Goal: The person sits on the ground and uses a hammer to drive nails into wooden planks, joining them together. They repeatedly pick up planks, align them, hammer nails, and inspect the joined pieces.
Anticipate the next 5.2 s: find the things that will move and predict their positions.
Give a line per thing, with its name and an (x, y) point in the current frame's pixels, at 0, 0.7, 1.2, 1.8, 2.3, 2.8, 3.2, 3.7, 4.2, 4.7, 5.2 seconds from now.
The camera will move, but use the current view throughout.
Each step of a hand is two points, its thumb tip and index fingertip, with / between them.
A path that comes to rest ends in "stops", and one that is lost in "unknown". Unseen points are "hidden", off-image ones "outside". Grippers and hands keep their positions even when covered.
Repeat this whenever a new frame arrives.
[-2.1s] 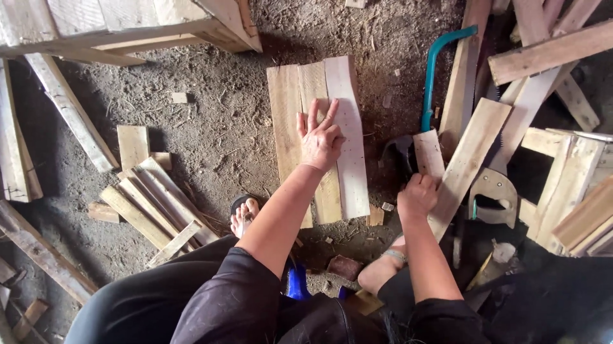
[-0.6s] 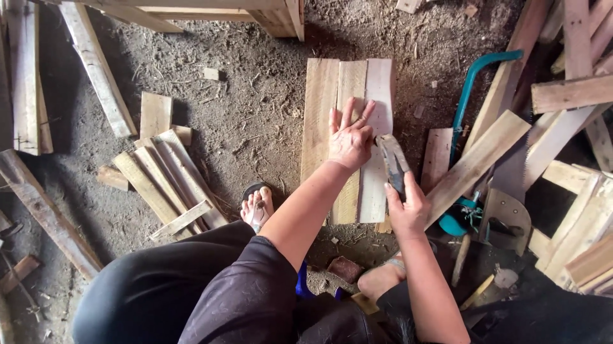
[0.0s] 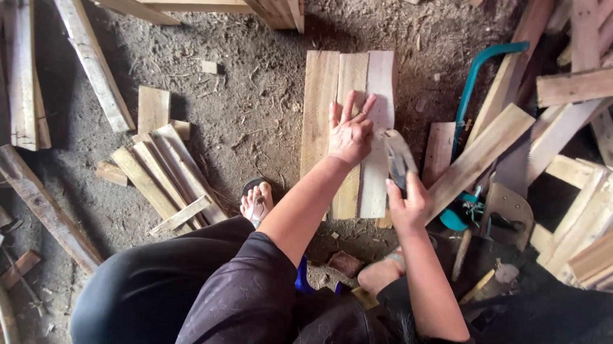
left hand: (369, 137)/(370, 133) (371, 140)/(372, 122) (370, 141)/(378, 113) (370, 142)/(378, 114) (369, 138)/(377, 117) (364, 144)/(373, 117) (368, 135)/(377, 115) (364, 141)/(375, 113) stops
right hand: (385, 181)/(402, 167) (391, 181)/(412, 167) (390, 180)/(411, 164) (382, 185)/(401, 172) (379, 181)/(395, 169) (383, 184)/(401, 175) (377, 177)/(396, 164) (384, 184)/(403, 172) (378, 181)/(394, 167) (380, 173)/(394, 157) (384, 173)/(401, 156)

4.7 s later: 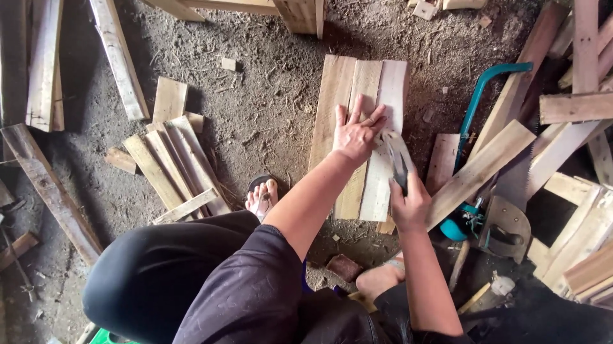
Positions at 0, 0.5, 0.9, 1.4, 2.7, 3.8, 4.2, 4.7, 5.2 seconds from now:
three-plank wooden panel: (357, 139) (355, 138) (355, 140) (354, 136) (335, 122) (403, 130) (409, 126) (408, 123) (399, 124)
claw hammer: (400, 172) (406, 177) (418, 185) (397, 209) (397, 202) stops
left hand: (376, 145)/(388, 119) (375, 144)/(386, 119) (373, 149)/(386, 122) (314, 127)/(302, 124) (304, 120)/(299, 115) (380, 99)/(386, 86) (397, 152)/(411, 124) (389, 154)/(407, 125) (366, 128)/(361, 77)
right hand: (389, 178)/(403, 163) (393, 178)/(410, 163) (413, 182)/(417, 189) (402, 189)/(419, 182) (350, 175)/(356, 174) (364, 173)/(362, 176) (366, 170)/(363, 175) (409, 191)/(413, 188) (382, 165)/(385, 164)

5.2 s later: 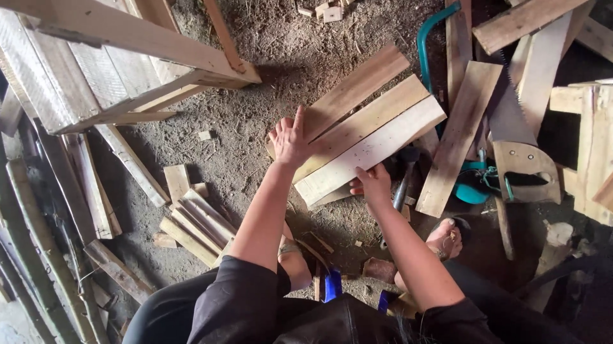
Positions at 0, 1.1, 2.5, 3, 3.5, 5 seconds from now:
three-plank wooden panel: (354, 126) (293, 150) (305, 132) (307, 136) (310, 137) (314, 136)
claw hammer: (402, 189) (402, 189) (402, 189) (402, 189) (402, 189) (366, 157)
left hand: (327, 144)/(302, 106) (278, 182)/(250, 167) (301, 171)/(269, 165) (309, 168)/(267, 159) (342, 180)/(341, 156) (349, 178)/(349, 160)
right hand: (358, 168)/(364, 165) (313, 183)/(316, 172) (339, 142)/(343, 127) (341, 150)/(344, 132) (353, 164)/(361, 149) (362, 161)/(362, 147)

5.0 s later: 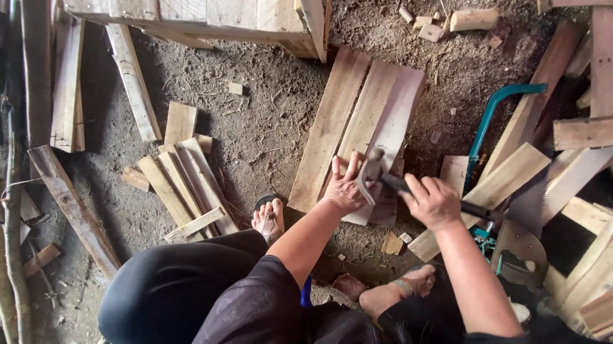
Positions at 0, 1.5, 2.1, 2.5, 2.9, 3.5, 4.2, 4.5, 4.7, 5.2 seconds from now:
three-plank wooden panel: (356, 136) (359, 137) (361, 136) (362, 138) (357, 146) (373, 133) (385, 162) (391, 161) (402, 156) (403, 155)
claw hammer: (412, 188) (404, 180) (421, 170) (430, 129) (422, 130) (450, 146) (443, 219) (449, 218) (457, 212) (449, 221)
left hand: (372, 193)/(378, 175) (377, 189)/(378, 174) (377, 187)/(382, 169) (386, 206)/(384, 173) (342, 155)/(313, 124) (338, 129)/(330, 120) (375, 147)/(373, 123) (377, 143)/(378, 121) (376, 134)/(378, 111) (386, 131)/(389, 106)
right hand: (403, 187)/(409, 174) (400, 184)/(410, 173) (408, 163)/(418, 167) (420, 127)/(434, 114) (405, 125)/(419, 120) (426, 142)/(444, 133) (429, 208)/(443, 215) (434, 204)/(449, 211) (439, 198)/(456, 202) (432, 210)/(449, 213)

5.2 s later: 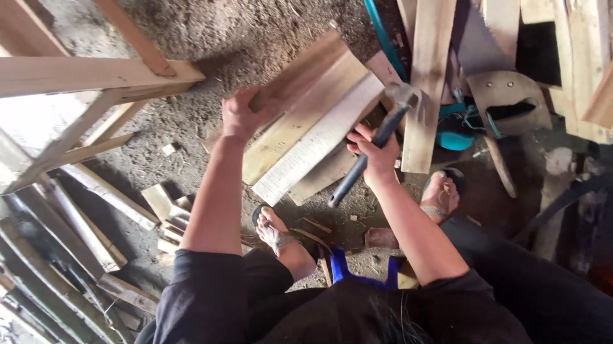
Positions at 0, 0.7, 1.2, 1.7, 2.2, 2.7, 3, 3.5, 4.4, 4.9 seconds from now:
three-plank wooden panel: (302, 117) (295, 122) (288, 126) (304, 130) (302, 129) (304, 124) (290, 135) (297, 123) (307, 104) (306, 102)
claw hammer: (376, 143) (380, 151) (382, 167) (392, 177) (376, 180) (359, 178) (362, 175) (369, 174) (366, 172) (373, 223)
left hand: (279, 108)/(264, 87) (233, 156)/(205, 160) (242, 169)/(248, 174) (251, 174)/(251, 172) (253, 164)/(254, 163) (262, 165)/(259, 166) (253, 168)/(252, 172) (260, 161)/(259, 165) (322, 143)/(307, 117) (324, 142)/(309, 115)
right hand: (360, 143)/(376, 134) (369, 155)/(379, 143) (366, 173)/(378, 155) (377, 184)/(385, 172) (360, 187)/(364, 183) (343, 176)/(349, 181) (346, 171)/(352, 177) (356, 165)/(360, 172) (353, 167)/(358, 170) (376, 198)/(369, 211)

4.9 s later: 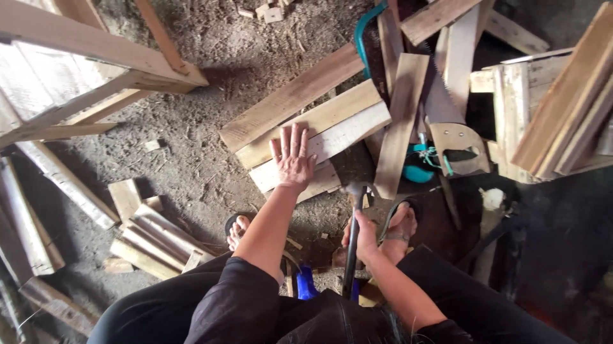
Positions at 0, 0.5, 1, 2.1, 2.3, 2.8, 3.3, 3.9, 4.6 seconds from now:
claw hammer: (353, 237) (358, 235) (358, 235) (358, 235) (358, 235) (356, 241) (377, 222) (364, 191) (359, 191)
long loose wooden plank: (401, 125) (400, 124) (393, 128) (426, 201) (435, 209) stops
short pinkish wooden plank: (374, 145) (374, 145) hidden (417, 222) (401, 224) stops
left hand: (318, 156)/(307, 131) (325, 164)/(305, 132) (323, 165)/(303, 130) (329, 166)/(308, 131) (327, 164)/(306, 131) (329, 169)/(310, 137) (330, 170)/(314, 141) (324, 165)/(315, 144) (322, 168)/(316, 145)
right hand: (359, 211)/(351, 224) (389, 174)/(407, 166) (390, 169)/(401, 169) (447, 239)/(454, 207) (395, 223)/(394, 215) (351, 231)/(365, 208) (364, 222)/(383, 200) (350, 186)/(351, 170) (348, 193)/(350, 175)

